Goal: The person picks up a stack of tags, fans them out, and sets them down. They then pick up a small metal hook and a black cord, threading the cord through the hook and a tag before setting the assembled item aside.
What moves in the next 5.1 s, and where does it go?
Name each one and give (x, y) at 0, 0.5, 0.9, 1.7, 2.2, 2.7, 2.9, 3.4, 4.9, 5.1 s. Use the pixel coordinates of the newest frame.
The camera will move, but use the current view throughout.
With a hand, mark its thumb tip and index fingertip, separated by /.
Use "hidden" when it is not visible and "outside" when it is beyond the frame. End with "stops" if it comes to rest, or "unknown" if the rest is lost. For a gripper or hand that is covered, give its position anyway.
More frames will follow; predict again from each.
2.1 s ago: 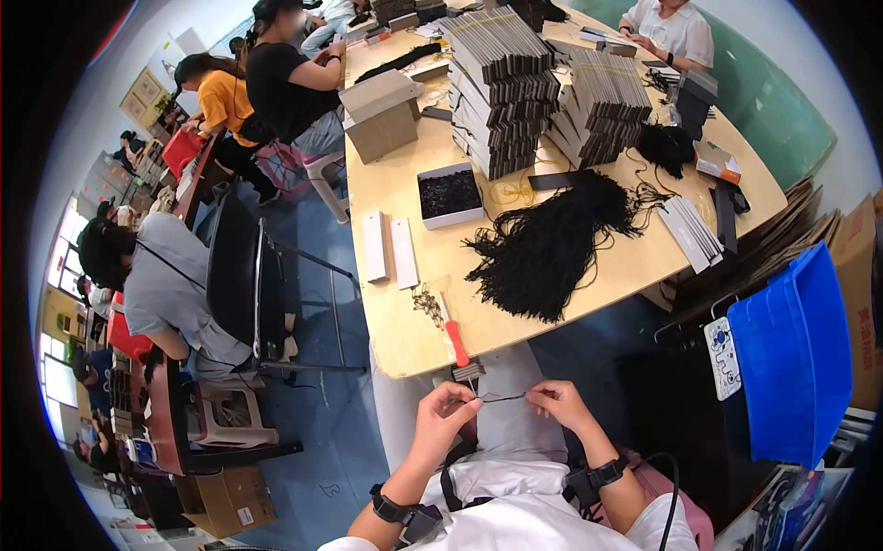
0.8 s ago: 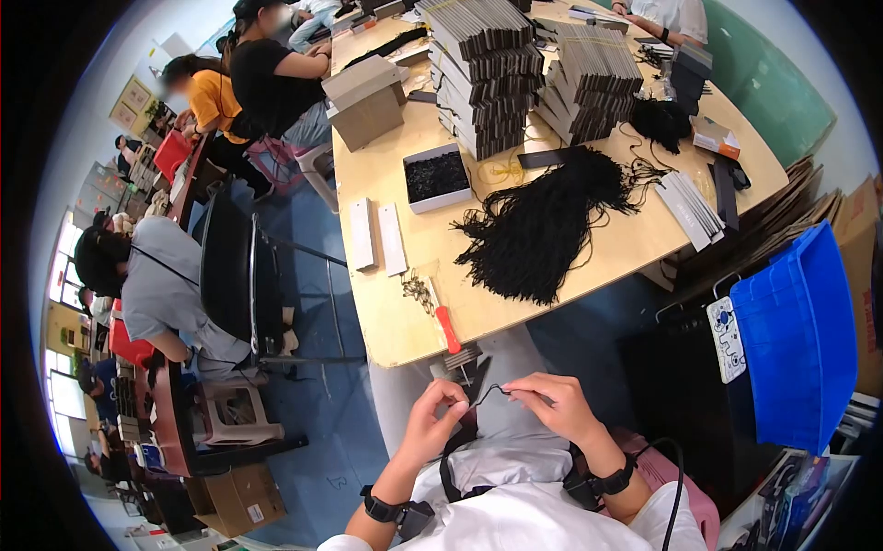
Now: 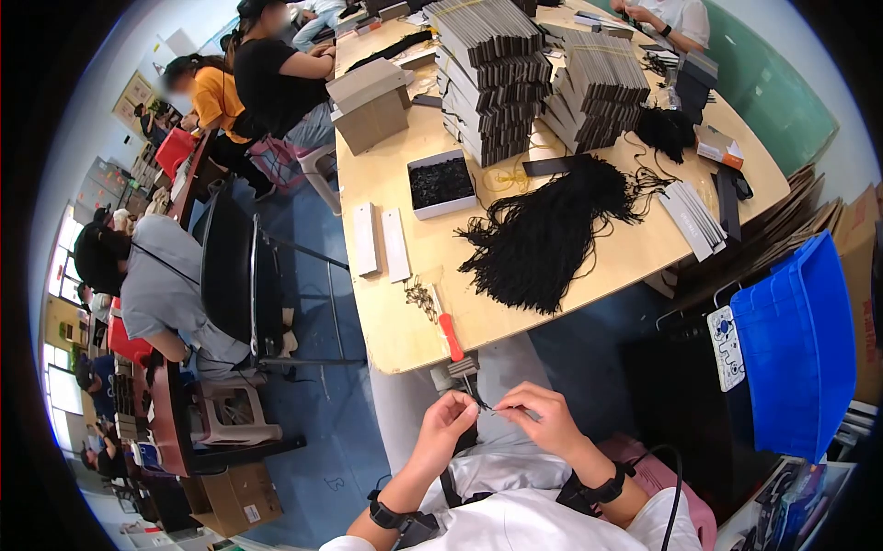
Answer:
black cord loop: (483, 405) (496, 413) (485, 392) (461, 343) (644, 171) (648, 175) hidden hidden hidden hidden
black and white paper tag: (530, 413) (508, 417) (499, 431) (541, 357) (664, 210) (673, 209) (673, 208) hidden hidden hidden
left hand: (474, 406)/(473, 408) (495, 427)/(496, 421) (490, 431)/(485, 413) (414, 337)/(417, 327) (413, 317)/(406, 284) (384, 331)/(385, 311) (380, 322)/(375, 301) (393, 284)/(391, 258) (396, 289)/(398, 280) (395, 290)/(393, 281)
right hand: (504, 413)/(501, 406) (500, 421)/(498, 402) (473, 447)/(463, 403) (545, 379)/(555, 348) (664, 219)/(673, 214) (679, 236)/(700, 200) (679, 238)/(697, 211) (539, 253)/(536, 242) (481, 252)/(487, 249) (476, 261)/(483, 256)

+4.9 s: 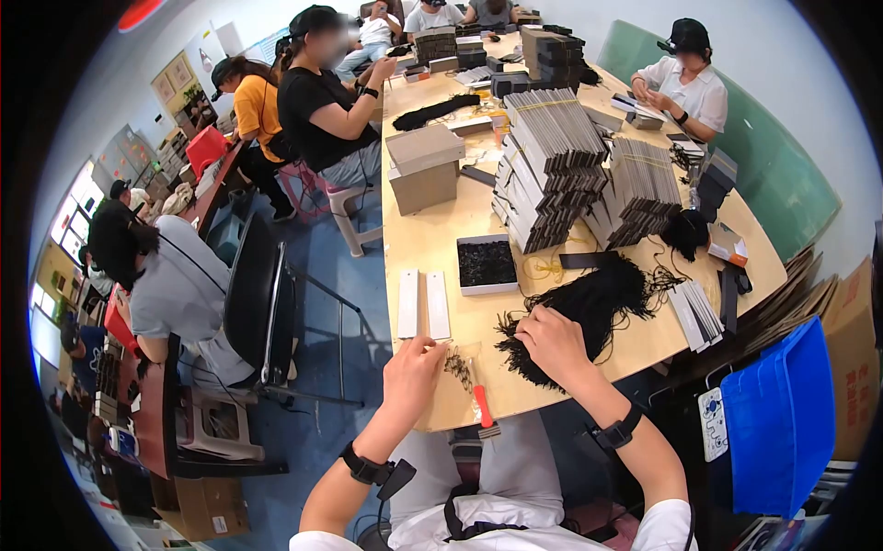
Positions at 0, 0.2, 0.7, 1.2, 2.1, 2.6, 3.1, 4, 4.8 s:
black cord: hidden hidden hidden (492, 330) (468, 401) (464, 414) (465, 410) (474, 428) (476, 447)
small metal hook: hidden hidden hidden (437, 393) (454, 403) (449, 403) (443, 403) (463, 412) hidden
left hand: (439, 358)/(442, 350) (439, 359)/(438, 350) (433, 356)/(429, 352) (449, 390)/(449, 384) (458, 412)/(449, 397) (460, 416)/(460, 410) (445, 411)/(446, 409) (460, 415)/(463, 416) (471, 442)/(475, 435)
right hand: (521, 336)/(526, 334) (518, 344)/(524, 341) (510, 340)/(511, 336) (499, 341)/(498, 340) (469, 403)/(472, 389) (465, 412)/(471, 409) (495, 418)/(497, 412) (488, 443)/(486, 438) (479, 443)/(486, 435)

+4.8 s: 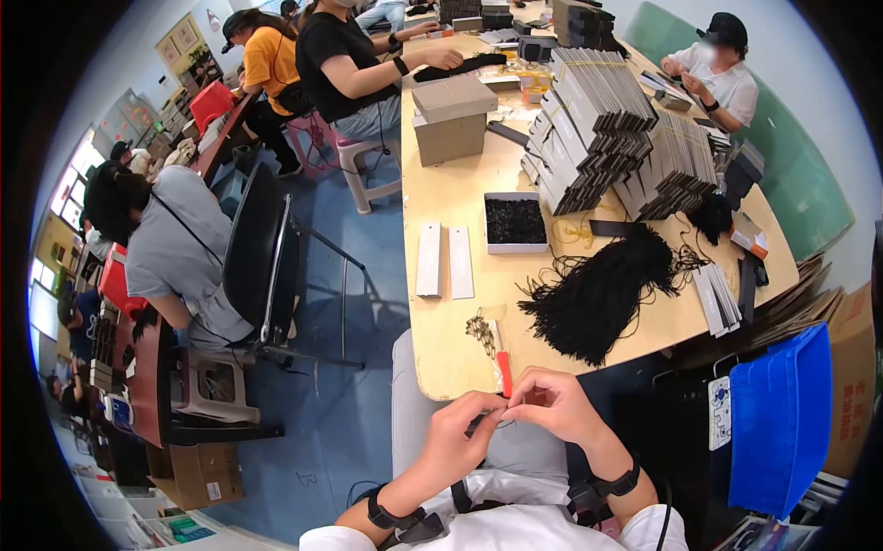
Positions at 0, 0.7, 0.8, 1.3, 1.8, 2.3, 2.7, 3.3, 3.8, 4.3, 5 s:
black cord: (504, 420) (519, 419) (520, 419) (520, 399) (512, 406) (507, 415) (500, 406) (501, 396) (502, 400) (499, 392) (504, 397)
left hand: (499, 414)/(503, 407) (517, 417)/(521, 417) (517, 420)/(520, 420) (500, 406)/(506, 409) (520, 413)/(520, 407) (504, 418)/(508, 414) (507, 413)/(504, 406) (505, 396)/(503, 387) (508, 402)/(505, 395) (505, 392)/(509, 393) (512, 398)/(514, 395)
right hand: (507, 415)/(514, 407) (524, 414)/(522, 407) (524, 415)/(523, 410) (536, 393)/(540, 390) (531, 402)/(531, 398) (516, 416)/(519, 409) (524, 406)/(524, 399) (523, 394)/(527, 387) (523, 399)/(524, 394) (520, 399)/(519, 386) (532, 400)/(527, 389)

